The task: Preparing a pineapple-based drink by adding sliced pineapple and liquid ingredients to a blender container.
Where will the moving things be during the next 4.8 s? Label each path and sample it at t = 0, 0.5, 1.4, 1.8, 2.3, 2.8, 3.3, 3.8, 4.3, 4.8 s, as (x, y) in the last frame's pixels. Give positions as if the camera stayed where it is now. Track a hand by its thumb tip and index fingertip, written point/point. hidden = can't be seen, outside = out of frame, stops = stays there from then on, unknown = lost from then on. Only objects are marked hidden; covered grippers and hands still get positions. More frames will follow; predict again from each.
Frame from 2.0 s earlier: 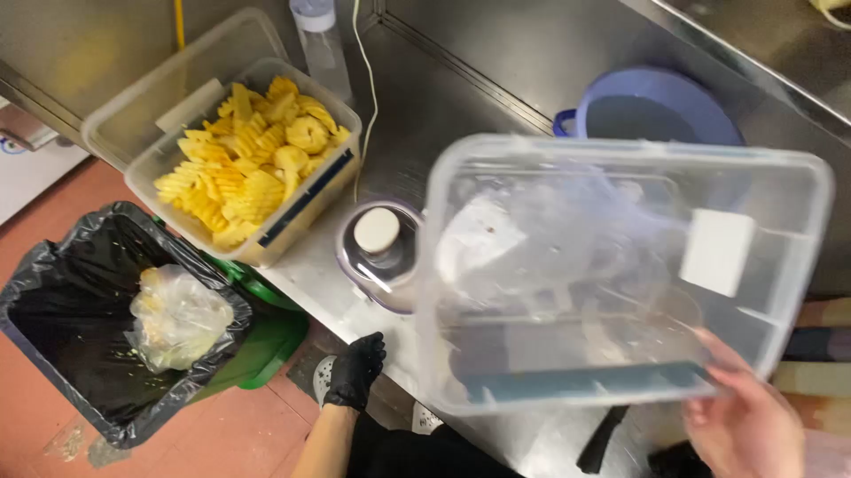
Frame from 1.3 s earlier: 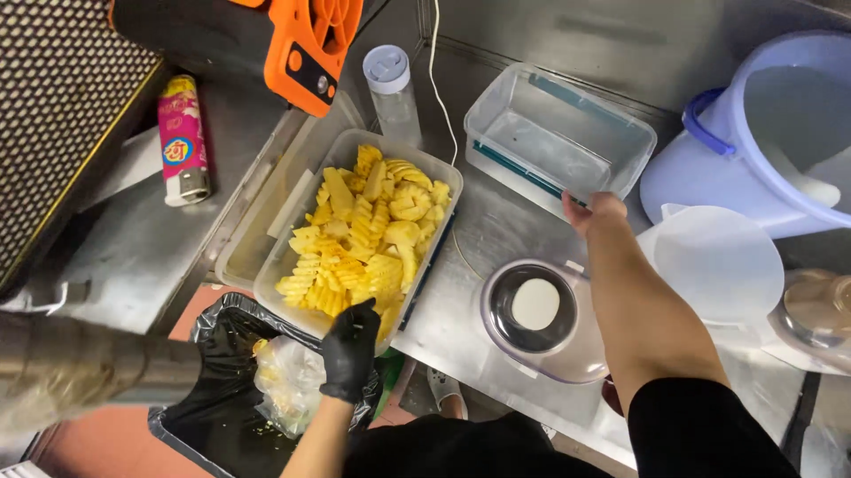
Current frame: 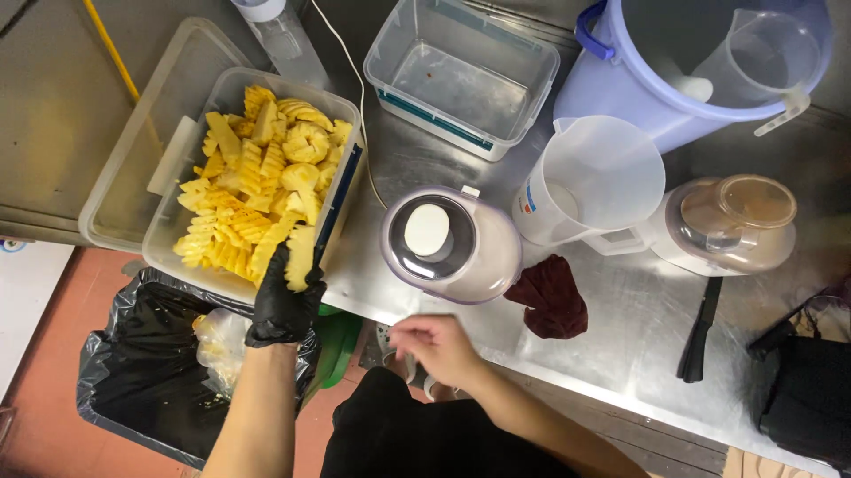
white cylindrical juicer pusher: (427, 230) (481, 188) (429, 225) (425, 224) (491, 212) (428, 221) (424, 230) (471, 211) (429, 224) (479, 201)
long pineapple slice: (300, 255) (401, 202) hidden hidden hidden hidden hidden hidden hidden hidden
ridged pineapple slice: hidden hidden hidden (278, 200) (422, 207) (363, 218) (365, 190) (432, 223) hidden hidden
narrow ridged pineapple slice: hidden hidden hidden hidden hidden hidden hidden hidden (263, 161) (406, 205)
left hand: (278, 248)/(294, 242) (407, 212)/(409, 186) (311, 238)/(300, 208) (301, 208)/(278, 187) (435, 224)/(429, 182) (346, 194)/(354, 192) (365, 188)/(344, 161) (431, 238)/(431, 206) (272, 177)/(247, 152) (407, 217)/(413, 194)
right hand: (396, 341)/(390, 337) (463, 217)/(462, 157) (415, 250)/(403, 209) (412, 250)/(405, 207) (470, 233)/(494, 176) (418, 260)/(407, 212) (418, 261)/(409, 217) (451, 233)/(461, 182) (418, 259)/(407, 211) (458, 228)/(461, 167)

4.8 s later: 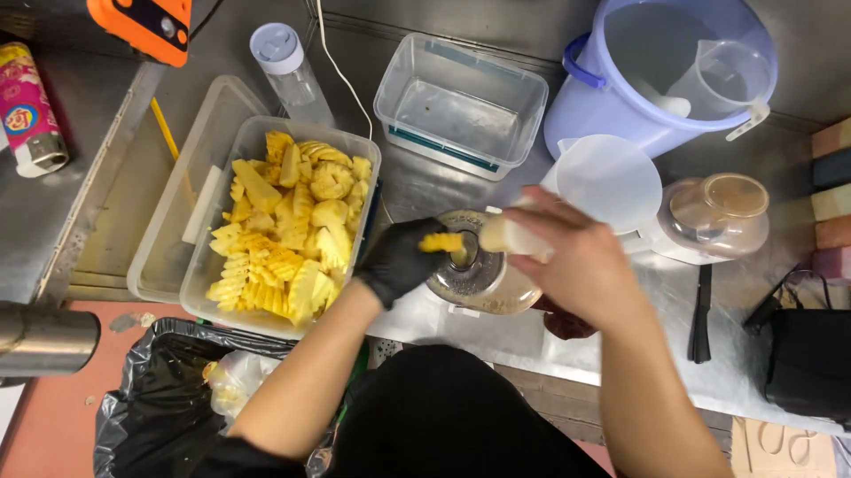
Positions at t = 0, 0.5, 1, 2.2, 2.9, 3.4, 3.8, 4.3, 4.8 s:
white cylindrical juicer pusher: (516, 234) (481, 251) (461, 255) (468, 247) (462, 256) (551, 246) (550, 247) (553, 243) (469, 252)
pale pineapple wedge: hidden hidden hidden (337, 216) (349, 220) (460, 247) (477, 257) (496, 269) (397, 230)
left hand: (446, 253)/(448, 231) (384, 238)/(375, 220) (306, 245)/(280, 236) (338, 223)/(325, 192) (344, 217)/(334, 198) (465, 256)/(468, 225) (483, 243)/(481, 232) (490, 261)/(496, 251) (374, 215)/(390, 198)
right hand: (511, 263)/(511, 210) (478, 281)/(471, 237) (458, 285)/(447, 251) (463, 277)/(453, 233) (462, 284)/(450, 247) (545, 272)/(556, 221) (544, 274)/(555, 223) (545, 269)/(559, 219) (461, 280)/(453, 238)

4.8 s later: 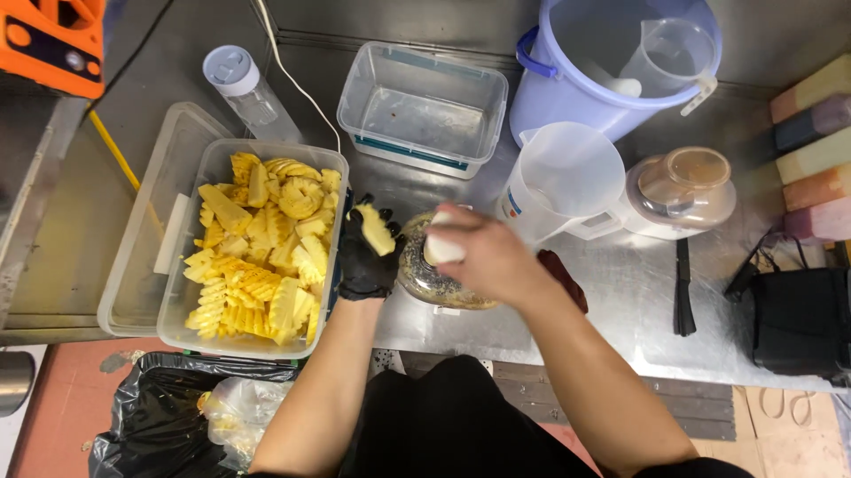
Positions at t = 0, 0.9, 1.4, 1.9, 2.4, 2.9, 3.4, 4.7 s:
white cylindrical juicer pusher: (444, 244) (471, 230) (436, 249) (439, 251) (507, 224) (512, 226) (487, 211) (440, 251)
pale pineapple wedge: (375, 230) (451, 262) hidden hidden hidden hidden hidden hidden
notched pineapple slice: hidden hidden hidden (313, 248) (432, 235) (442, 255) (450, 251) hidden
left hand: (350, 216)/(366, 198) (456, 266)/(448, 232) (331, 236)/(298, 231) (299, 241)/(292, 236) (432, 236)/(432, 202) (449, 262)/(460, 237) (442, 251)/(435, 227) (341, 264)/(319, 237)
right hand: (439, 274)/(427, 232) (471, 256)/(470, 207) (437, 275)/(420, 242) (441, 276)/(425, 243) (512, 256)/(512, 211) (517, 256)/(523, 213) (486, 247)/(482, 199) (442, 276)/(425, 244)

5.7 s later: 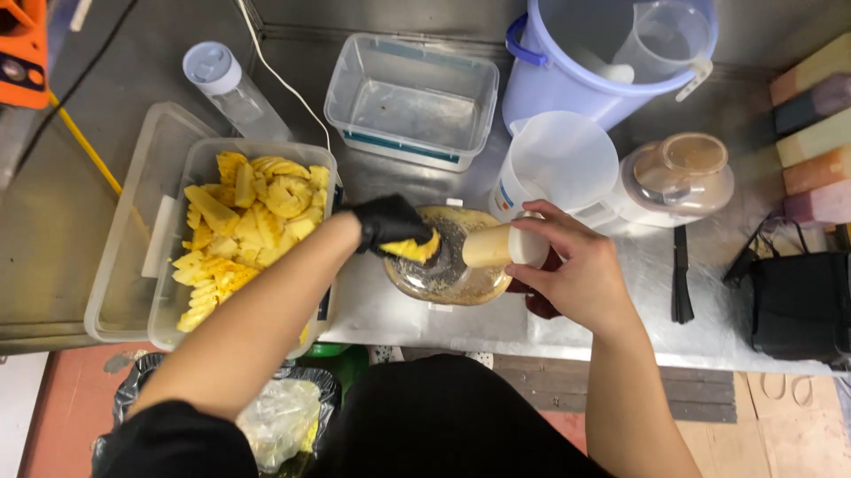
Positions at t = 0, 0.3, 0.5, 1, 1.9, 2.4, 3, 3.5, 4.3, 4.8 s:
white cylindrical juicer pusher: (505, 246) (495, 228) (501, 210) (469, 211) (423, 247) (438, 230) (425, 238) (425, 246) (441, 234) (421, 242)
ridged pineapple strip: (412, 247) (425, 243) (427, 242) (421, 229) (370, 230) hidden hidden hidden hidden hidden
thick pale pineapple chunk: hidden hidden hidden (272, 308) (272, 308) (272, 308) (307, 275) (337, 246) (368, 226) (354, 237)
left hand: (427, 242)/(418, 248) (437, 250)/(420, 240) (450, 235)/(424, 230) (413, 221)/(425, 215) (372, 225)/(351, 208) (405, 264)/(395, 239) (283, 294)/(277, 281) (338, 240)/(330, 216) (385, 230)/(377, 199) (349, 224)/(335, 206)
right hand: (512, 268)/(516, 221) (499, 255)/(503, 205) (502, 239)/(507, 190) (475, 236)/(477, 187) (426, 273)/(407, 238) (443, 251)/(436, 208) (425, 266)/(408, 230) (428, 272)/(411, 239) (443, 257)/(435, 214) (426, 273)/(403, 239)

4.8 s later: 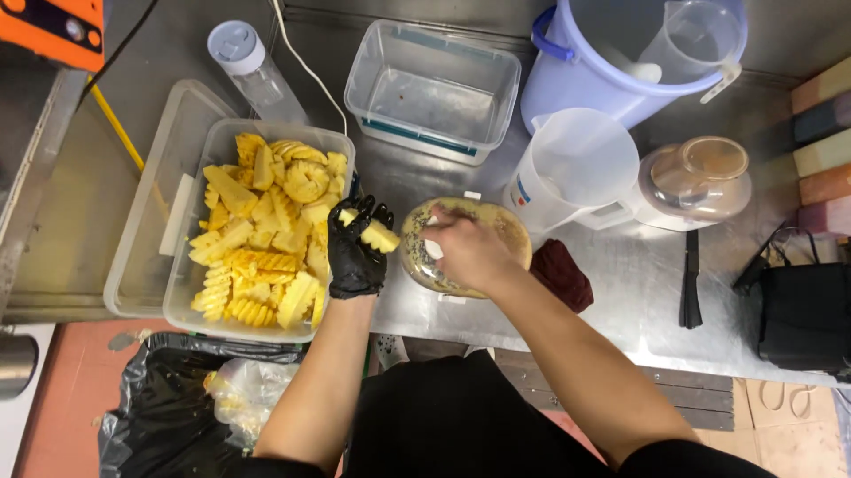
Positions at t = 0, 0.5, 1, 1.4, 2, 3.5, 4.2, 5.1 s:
white cylindrical juicer pusher: (435, 240) (516, 220) (438, 245) (438, 246) (520, 232) (439, 237) (434, 241) (500, 232)
thick pale pineapple chunk: (371, 231) (456, 245) hidden hidden hidden hidden hidden hidden
pale pineapple slab: (298, 299) (298, 299) (341, 282) (378, 267) (435, 245) hidden hidden hidden
left hand: (365, 219)/(352, 201) (464, 241)/(463, 216) (311, 282)/(296, 274) (305, 285)/(303, 271) (435, 254)/(443, 216) (271, 292)/(269, 286) (319, 301)/(314, 283) (423, 233)/(415, 223)
right hand: (438, 271)/(417, 236) (520, 253)/(517, 206) (436, 275)/(423, 243) (441, 275)/(426, 243) (524, 261)/(529, 216) (444, 270)/(422, 237) (438, 268)/(418, 241) (501, 251)/(505, 206)

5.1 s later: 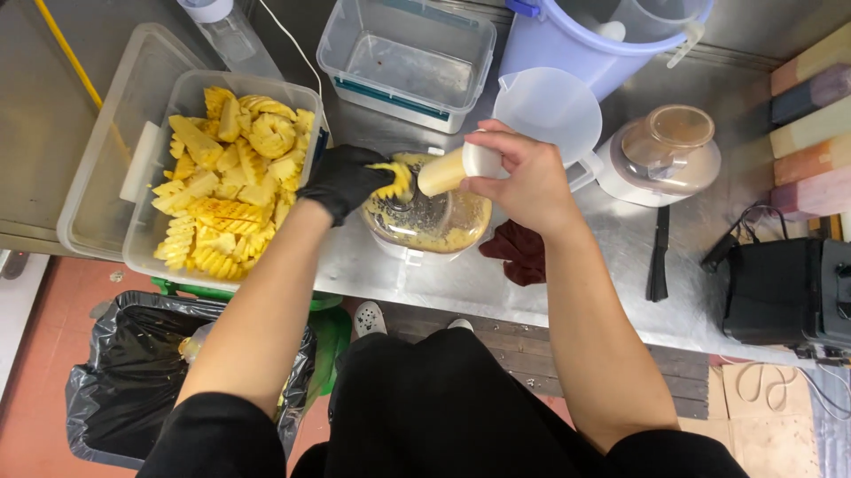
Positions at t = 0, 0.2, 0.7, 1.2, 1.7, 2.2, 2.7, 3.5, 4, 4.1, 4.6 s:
white cylindrical juicer pusher: (463, 165) (453, 157) (413, 182) (400, 183) (448, 152) (478, 168) (413, 182) (505, 160) (468, 164) (465, 163) (457, 171)
curved pineapple slice: (394, 181) (407, 195) hidden hidden hidden hidden hidden hidden hidden hidden hidden
large ridged pineapple slice: (231, 215) (231, 215) (246, 211) (259, 208) (361, 145) (398, 165) (357, 163) (395, 181) (405, 189) (412, 194) (408, 182)
left hand: (393, 177)/(387, 170) (419, 181)/(401, 165) (254, 218)/(251, 191) (277, 234)/(270, 218) (377, 169)/(381, 146) (405, 194)/(397, 164) (365, 183)/(361, 177) (390, 173)/(400, 179) (413, 186)/(405, 189) (429, 178)/(412, 187) (421, 208)/(407, 180)
right hand: (463, 185)/(468, 138) (458, 177)/(461, 127) (414, 206)/(394, 174) (400, 207)/(386, 179) (446, 183)/(444, 134) (480, 197)/(484, 151) (414, 209)/(394, 174) (503, 185)/(523, 134) (470, 189)/(484, 140) (465, 187)/(481, 138) (456, 191)/(465, 145)

